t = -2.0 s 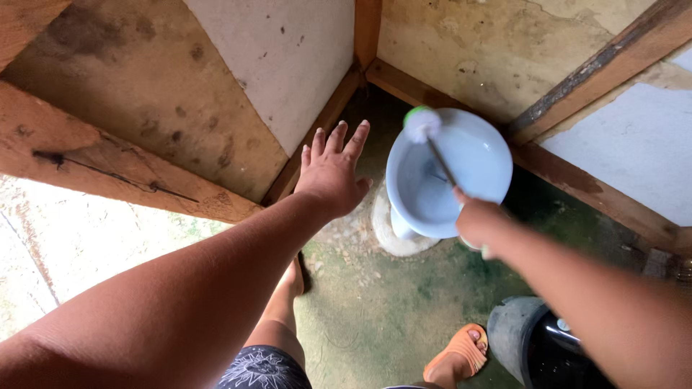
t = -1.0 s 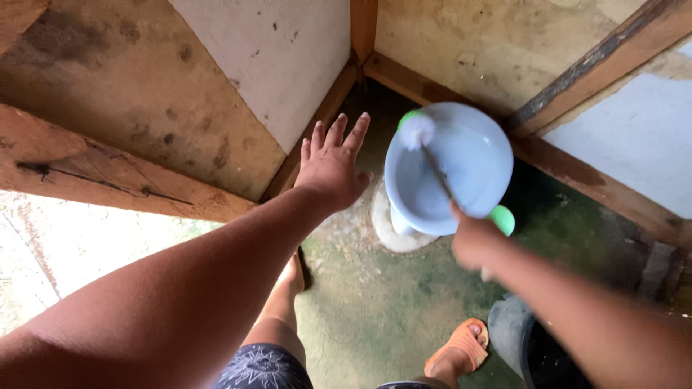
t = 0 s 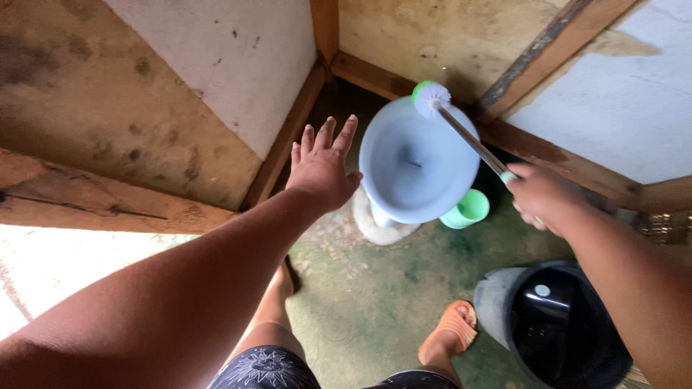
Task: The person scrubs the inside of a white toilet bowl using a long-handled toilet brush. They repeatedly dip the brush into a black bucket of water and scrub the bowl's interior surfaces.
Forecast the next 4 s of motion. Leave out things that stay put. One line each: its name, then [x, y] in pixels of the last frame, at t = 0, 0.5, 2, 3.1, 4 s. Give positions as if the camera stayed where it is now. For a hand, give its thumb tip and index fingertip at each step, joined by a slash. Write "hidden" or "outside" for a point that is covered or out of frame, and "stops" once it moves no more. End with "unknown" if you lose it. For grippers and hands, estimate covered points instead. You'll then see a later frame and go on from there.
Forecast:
long-handled green and white toilet brush: [471, 140] [504, 165] [440, 129] [478, 146] [496, 183]
left hand: [358, 175]/[352, 113] [372, 173]/[367, 112] [364, 173]/[359, 113] [366, 179]/[363, 118] [374, 179]/[374, 119]
right hand: [508, 184]/[507, 169] [540, 203]/[532, 185] [471, 172]/[463, 150] [495, 186]/[490, 165] [522, 228]/[515, 197]

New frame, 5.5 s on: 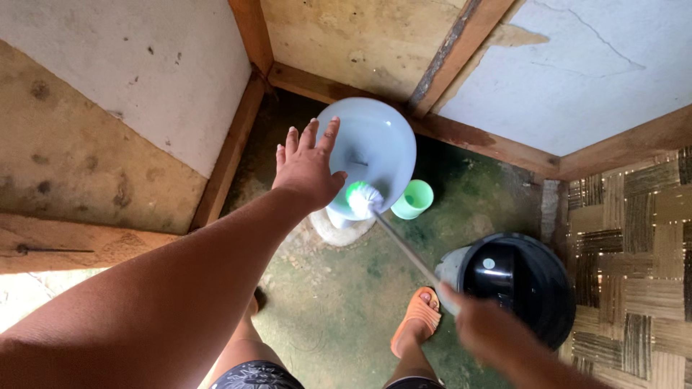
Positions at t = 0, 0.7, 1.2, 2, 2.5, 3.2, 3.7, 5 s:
long-handled green and white toilet brush: [410, 253] [432, 224] [398, 207] [378, 196] [369, 164] [365, 183] [373, 148] [402, 204]
left hand: [341, 177]/[334, 116] [324, 176]/[313, 119] [313, 177]/[300, 120] [306, 174]/[290, 114] [302, 173]/[286, 113] [297, 174]/[284, 117] [300, 174]/[287, 116] [321, 181]/[309, 124]
right hand: [461, 317]/[450, 282] [474, 268]/[461, 241] [452, 260]/[446, 234] [423, 248]/[411, 221] [404, 214]/[397, 188] [403, 231]/[393, 203] [409, 195]/[401, 170] [462, 244]/[452, 222]

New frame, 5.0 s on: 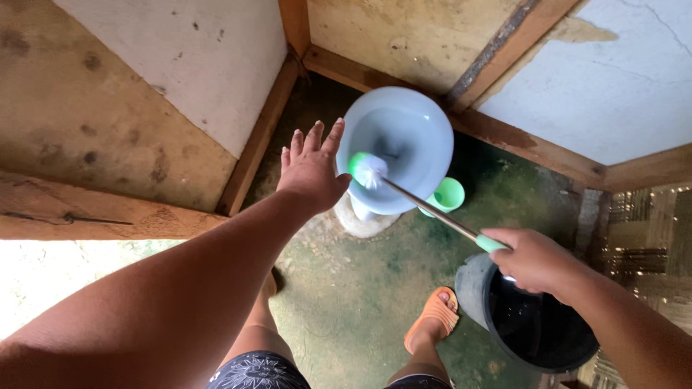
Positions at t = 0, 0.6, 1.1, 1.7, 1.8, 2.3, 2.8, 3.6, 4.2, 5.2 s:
long-handled green and white toilet brush: [428, 207] [413, 199] [409, 176] [421, 201] [433, 219] [429, 235] [435, 248] [465, 234] [444, 232] [471, 220]
left hand: [347, 178]/[339, 118] [341, 183]/[336, 125] [346, 184]/[343, 125] [357, 183]/[352, 123] [362, 182]/[356, 120] [372, 184]/[366, 122] [382, 189]/[382, 127] [384, 192]/[386, 131] [382, 195]/[384, 133] [380, 197]/[380, 138]
right hand: [490, 256]/[480, 230] [451, 250]/[447, 224] [432, 226]/[432, 205] [459, 247]/[450, 216] [490, 273]/[475, 242] [479, 288]/[464, 259] [492, 315]/[475, 279] [512, 294]/[495, 261] [489, 304]/[475, 270] [521, 280]/[505, 249]

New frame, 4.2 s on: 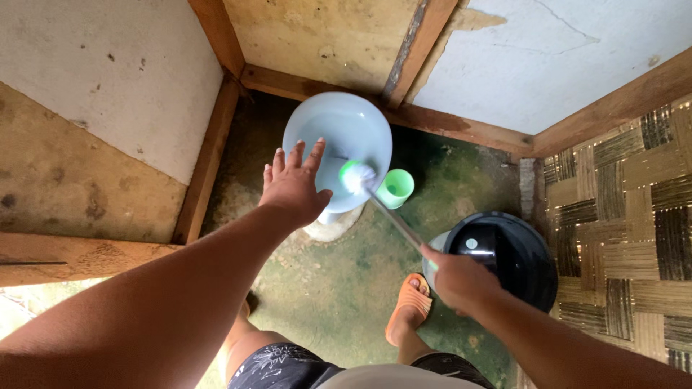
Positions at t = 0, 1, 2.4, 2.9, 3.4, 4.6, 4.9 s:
long-handled green and white toilet brush: [396, 219] [419, 204] [426, 178] [428, 164] [421, 152] [393, 133] [423, 149]
left hand: [329, 193]/[320, 136] [328, 196]/[318, 141] [316, 189]/[305, 135] [316, 188]/[305, 136] [311, 185]/[300, 134] [295, 183]/[282, 129] [291, 182]/[276, 130]
right hand: [444, 277]/[429, 249] [469, 250]/[453, 226] [460, 218]/[456, 195] [463, 204]/[461, 182] [454, 189]/[449, 168] [433, 163]/[427, 145] [458, 185]/[456, 165]

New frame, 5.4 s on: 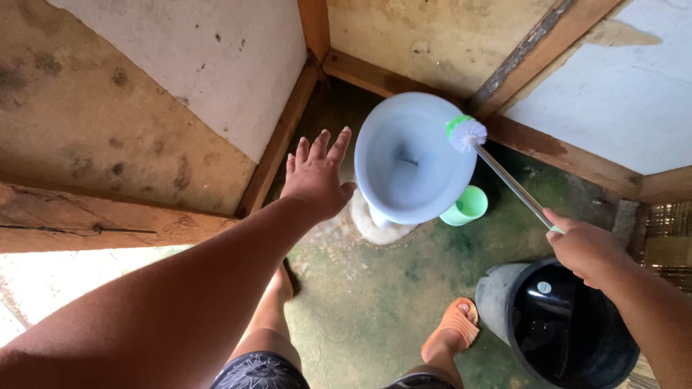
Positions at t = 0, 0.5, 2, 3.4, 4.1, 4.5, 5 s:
long-handled green and white toilet brush: [511, 184] [515, 171] [417, 160] [402, 186] [425, 233] [524, 213] [471, 231]
left hand: [352, 185]/[347, 126] [350, 186]/[344, 126] [344, 190]/[335, 129] [356, 194]/[348, 130] [370, 191]/[358, 125] [374, 192]/[364, 126] [368, 190]/[359, 124]
right hand: [551, 232]/[551, 207] [550, 217]/[553, 191] [458, 215]/[454, 189] [446, 241]/[438, 211] [476, 283]/[463, 259] [583, 264]/[562, 234] [531, 272]/[514, 238]

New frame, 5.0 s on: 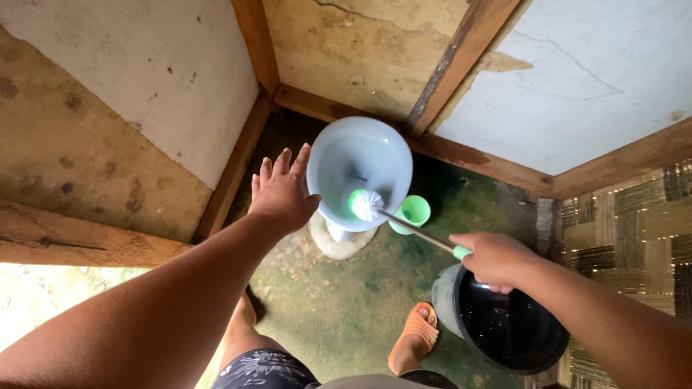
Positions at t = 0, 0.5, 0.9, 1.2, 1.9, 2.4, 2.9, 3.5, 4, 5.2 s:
long-handled green and white toilet brush: [415, 230] [400, 232] [365, 211] [373, 181] [366, 179] [383, 168] [399, 155] [401, 148] [417, 145] [447, 195]
left hand: [318, 198]/[306, 143] [311, 197]/[304, 144] [317, 193]/[309, 143] [324, 190]/[316, 140] [319, 189]/[313, 139] [316, 192]/[311, 143] [316, 198]/[310, 149] [315, 201]/[307, 153] [323, 204]/[314, 156] [348, 199]/[342, 153]
right hand: [466, 258]/[451, 232] [443, 267]/[434, 241] [388, 259]/[389, 231] [386, 221]/[386, 208] [370, 217]/[373, 206] [396, 199]/[398, 190] [437, 160]/[431, 149] [439, 162]/[436, 150] [462, 156]/[460, 143] [473, 193]/[473, 197]

